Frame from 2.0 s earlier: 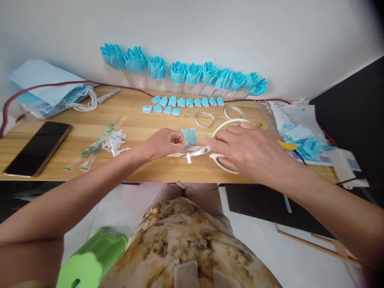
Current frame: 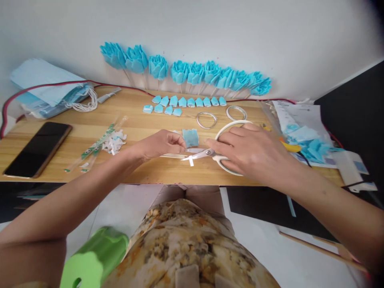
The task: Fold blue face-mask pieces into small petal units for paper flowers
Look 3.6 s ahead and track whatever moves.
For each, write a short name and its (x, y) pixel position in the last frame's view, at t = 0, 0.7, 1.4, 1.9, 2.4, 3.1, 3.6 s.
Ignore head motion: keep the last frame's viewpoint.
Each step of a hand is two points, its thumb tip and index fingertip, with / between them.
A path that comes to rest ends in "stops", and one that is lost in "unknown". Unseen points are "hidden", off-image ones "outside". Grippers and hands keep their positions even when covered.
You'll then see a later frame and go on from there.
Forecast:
left hand: (184, 153)/(183, 153) (187, 153)/(184, 154) (196, 147)/(184, 151) (195, 153)/(183, 153) (182, 149)/(183, 153) (190, 149)/(188, 154) (185, 139)/(181, 145)
right hand: (221, 151)/(211, 146) (219, 149)/(212, 147) (221, 151)/(211, 146) (220, 152)/(210, 148) (219, 153)/(209, 148) (219, 155)/(210, 150) (220, 161)/(206, 153)

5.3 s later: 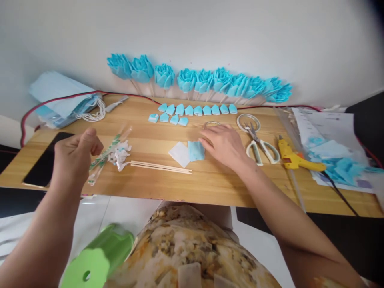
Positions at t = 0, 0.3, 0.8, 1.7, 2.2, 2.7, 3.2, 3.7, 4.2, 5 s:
left hand: (94, 137)/(95, 153) (108, 148)/(106, 148) (99, 140)/(114, 143) (101, 158)/(112, 152) (116, 156)/(126, 152) (117, 155)/(130, 152) (120, 157)/(129, 156) (121, 159)/(138, 152) (96, 167)/(94, 174) (95, 166)/(91, 183)
right hand: (202, 138)/(198, 135) (201, 135)/(196, 134) (198, 134)/(192, 134) (135, 144)/(135, 149) (132, 150)/(128, 151) (132, 147)/(135, 154) (135, 150)/(137, 153) (140, 144)/(141, 149) (119, 144)/(126, 148) (172, 127)/(160, 119)

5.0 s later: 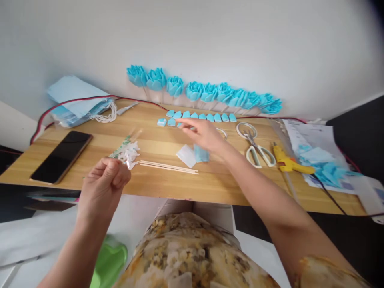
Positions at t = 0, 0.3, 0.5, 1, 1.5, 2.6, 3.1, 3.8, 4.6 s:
blue and white face-mask piece: (202, 154) (202, 154) (203, 153) (217, 139) (219, 135) (214, 129) (219, 125) (210, 128) (207, 125)
left hand: (122, 158)/(114, 176) (153, 145)/(160, 166) (189, 158)/(186, 162) (195, 147)/(193, 147) (215, 132)/(210, 138) (206, 132)/(202, 126) (202, 122)/(206, 131) (204, 130)/(203, 122) (201, 128)/(200, 119)
right hand: (184, 130)/(173, 122) (215, 142)/(210, 143) (207, 144)/(206, 147) (220, 135)/(220, 133) (232, 123)/(215, 125) (218, 130)/(216, 133) (222, 129)/(221, 131) (227, 126)/(219, 119) (221, 134)/(219, 127)

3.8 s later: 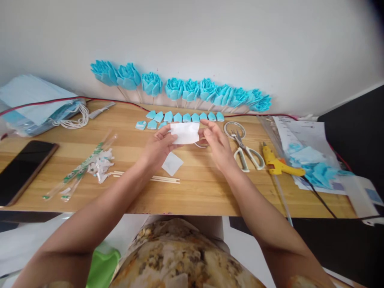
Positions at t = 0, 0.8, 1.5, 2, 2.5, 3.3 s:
right hand: (205, 129)/(200, 121) (201, 138)/(197, 131) (198, 138)/(199, 135) (196, 139)/(195, 139) (196, 137)/(200, 134) (198, 136)/(198, 137)

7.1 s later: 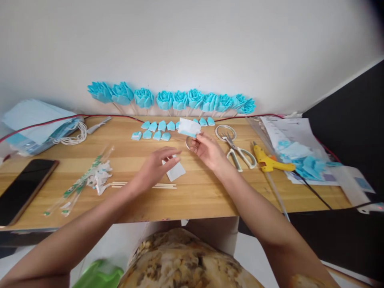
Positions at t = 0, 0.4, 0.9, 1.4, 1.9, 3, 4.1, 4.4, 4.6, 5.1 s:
blue and white face-mask piece: (189, 128) (180, 134) (180, 137) (181, 136) (176, 140) (179, 144) (175, 139) stops
left hand: (180, 158)/(183, 153) (181, 140)/(179, 143) (179, 141)/(177, 144) (183, 143)/(181, 143) (179, 143)/(175, 144) (183, 144)/(181, 142) (178, 140)/(177, 137) (182, 143)/(180, 141) (179, 141)/(178, 138) (179, 142)/(179, 138)
right hand: (195, 135)/(197, 136) (188, 139)/(188, 137) (190, 138)/(188, 130) (187, 141)/(186, 130) (191, 145)/(183, 135) (188, 142)/(183, 132) (189, 146)/(183, 134) (188, 144)/(185, 135) (192, 143)/(185, 132) (182, 149)/(180, 150)

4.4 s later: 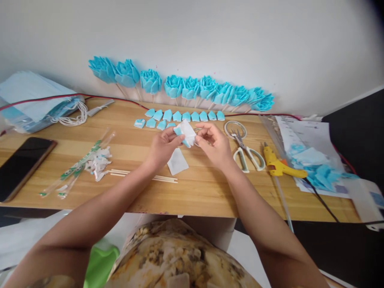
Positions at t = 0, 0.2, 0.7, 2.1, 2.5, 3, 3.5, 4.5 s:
blue and white face-mask piece: (185, 134) (182, 132) (182, 132) (186, 132) (183, 130) (184, 132) (195, 142) (197, 143)
left hand: (190, 136)/(187, 133) (186, 134)/(184, 130) (187, 135)/(186, 131) (189, 135)/(181, 146) (185, 134)/(179, 145) (186, 136)/(178, 146) (193, 149)/(188, 155) (194, 150)/(191, 154)
right hand: (195, 138)/(193, 127) (199, 137)/(194, 125) (188, 143)/(185, 143) (193, 135)/(192, 125) (192, 137)/(190, 124) (195, 141)/(190, 124) (192, 143)/(188, 126) (193, 145)/(189, 126)

